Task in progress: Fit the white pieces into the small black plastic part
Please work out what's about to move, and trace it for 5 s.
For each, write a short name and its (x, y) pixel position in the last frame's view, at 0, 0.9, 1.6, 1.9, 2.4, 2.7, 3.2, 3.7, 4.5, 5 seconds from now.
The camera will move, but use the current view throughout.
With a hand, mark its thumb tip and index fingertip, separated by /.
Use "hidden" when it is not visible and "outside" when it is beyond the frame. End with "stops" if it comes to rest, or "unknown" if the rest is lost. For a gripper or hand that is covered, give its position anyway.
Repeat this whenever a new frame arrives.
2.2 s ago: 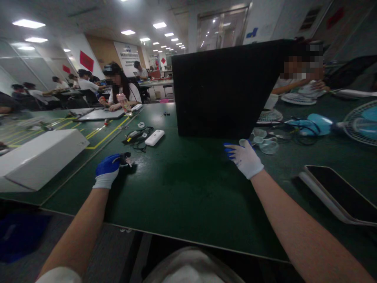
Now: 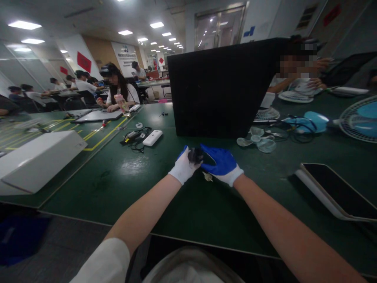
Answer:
small black plastic housing: (196, 156) (186, 153) (195, 161) (196, 165) (198, 165) (198, 165) (199, 165) (199, 165) (189, 152) (195, 160)
white gear with shaft: (207, 177) (207, 177) (207, 177) (207, 177) (207, 177) (207, 177) (207, 177) (207, 177) (214, 167) (219, 157)
flat white gear: hidden (211, 171) hidden hidden hidden hidden hidden hidden (188, 152) (196, 160)
right hand: (203, 163)/(203, 144) (213, 162)/(210, 162) (209, 160)/(209, 161) (204, 161)/(201, 161) (204, 162)/(204, 165) (204, 164)/(206, 169) (207, 158)/(208, 155) (207, 158)/(206, 156) (213, 172)/(216, 170) (218, 152)/(220, 157)

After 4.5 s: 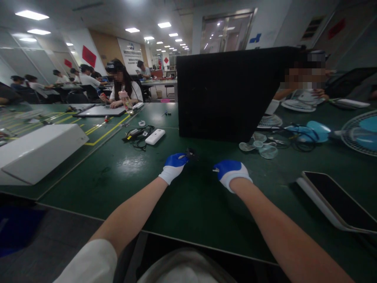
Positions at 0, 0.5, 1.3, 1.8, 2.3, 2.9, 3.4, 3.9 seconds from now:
small black plastic housing: (191, 153) (197, 162) (202, 170) (202, 168) (199, 164) (198, 164) (154, 156) hidden
white gear with shaft: (215, 170) (222, 160) (206, 164) (208, 161) (202, 157) (200, 157) (156, 148) hidden
flat white gear: (190, 153) (198, 162) hidden hidden hidden hidden hidden hidden
left hand: (186, 157)/(187, 158) (191, 163)/(193, 164) (196, 170)/(197, 171) (195, 168)/(197, 170) (193, 165)/(194, 165) (192, 164)/(193, 163) (153, 157)/(153, 154) unknown
right hand: (215, 174)/(217, 172) (220, 155)/(221, 160) (209, 161)/(205, 159) (210, 158)/(206, 157) (258, 145)/(234, 144) stops

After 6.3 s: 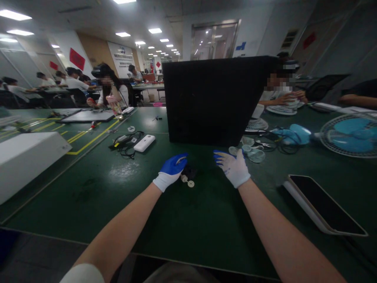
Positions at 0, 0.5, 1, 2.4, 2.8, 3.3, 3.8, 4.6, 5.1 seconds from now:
small black plastic housing: (190, 171) (191, 172) (191, 166) (178, 170) (182, 179) (183, 179) (183, 177) (174, 164) (167, 156)
flat white gear: (191, 184) (191, 184) (191, 184) hidden hidden hidden hidden hidden (167, 157)
left hand: (185, 162)/(187, 155) (186, 166)/(189, 162) (186, 159)/(190, 160) (169, 174)/(173, 174) (175, 180)/(180, 182) (177, 179)/(181, 181) (176, 178)/(181, 176) (167, 166)/(170, 167) (162, 162)/(164, 160)
right hand: (239, 148)/(216, 153) (226, 149)/(210, 156) (196, 168)/(194, 157) (194, 173)/(192, 172) (188, 176)/(185, 173) (190, 176)/(191, 178) (193, 170)/(198, 156) (195, 168)/(193, 161) (190, 168)/(187, 168)

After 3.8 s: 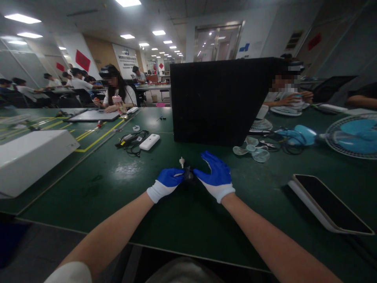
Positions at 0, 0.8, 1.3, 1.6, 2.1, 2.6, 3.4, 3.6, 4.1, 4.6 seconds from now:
small black plastic housing: (188, 175) (179, 162) (172, 154) (186, 169) (189, 178) (186, 172) (185, 170) (185, 170) (184, 170) hidden
white gear with shaft: (182, 162) hidden hidden (201, 166) (193, 172) (189, 165) (188, 163) (187, 164) (187, 163) hidden
flat white gear: hidden hidden (172, 155) (186, 169) hidden hidden hidden hidden hidden hidden
left hand: (181, 175)/(186, 174) (173, 164)/(175, 165) (167, 160)/(169, 159) (178, 171)/(180, 169) (183, 178)/(184, 178) (179, 173)/(181, 173) stops
right hand: (198, 168)/(203, 154) (201, 166)/(198, 159) (195, 167)/(192, 166) (204, 160)/(200, 162) (195, 168)/(192, 166) (235, 148)/(210, 155) (240, 148)/(218, 149) stops

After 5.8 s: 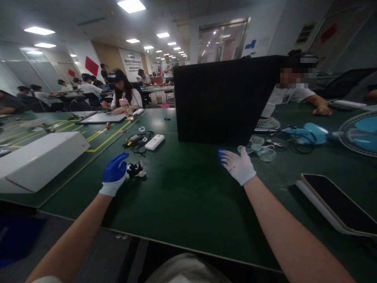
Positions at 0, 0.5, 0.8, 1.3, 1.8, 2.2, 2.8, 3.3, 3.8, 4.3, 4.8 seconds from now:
small black plastic housing: (134, 169) (141, 169) (139, 171) (176, 157) (223, 167) (214, 173) (219, 171) (199, 157) (203, 160) (202, 167) (193, 163)
white gear with shaft: (142, 174) (151, 166) stops
left hand: (126, 163)/(127, 155) (150, 168)/(145, 157) (141, 156)/(136, 151) (183, 160)/(180, 156) (227, 172)/(224, 168) (216, 172)/(217, 166) (222, 173)/(223, 174) (191, 156)/(196, 150) (195, 157)/(195, 155) (193, 170)/(196, 167) (187, 167)/(189, 168)

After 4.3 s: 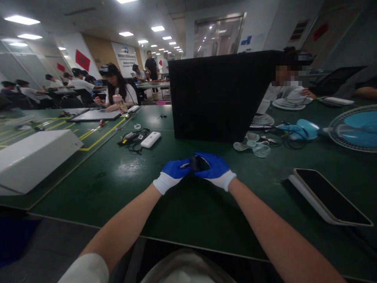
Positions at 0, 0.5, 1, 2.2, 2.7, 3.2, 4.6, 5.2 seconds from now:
small black plastic housing: (198, 164) (189, 160) (193, 168) (195, 170) (194, 171) (194, 170) (197, 173) (197, 173)
white gear with shaft: (147, 164) (147, 164) (147, 164) (147, 164) (147, 164) (222, 152) (200, 167) (201, 168)
flat white gear: (213, 175) (213, 175) (212, 170) hidden (197, 172) (196, 170) hidden hidden
left hand: (189, 167)/(192, 164) (184, 164)/(186, 165) (185, 170)/(186, 172) (191, 173)/(188, 175) stops
right hand: (196, 172)/(196, 153) (213, 171)/(213, 170) (209, 175)/(211, 175) (200, 167)/(201, 164) (223, 157)/(226, 158) (222, 155)/(219, 153) (202, 170)/(201, 161) (199, 177)/(201, 158)

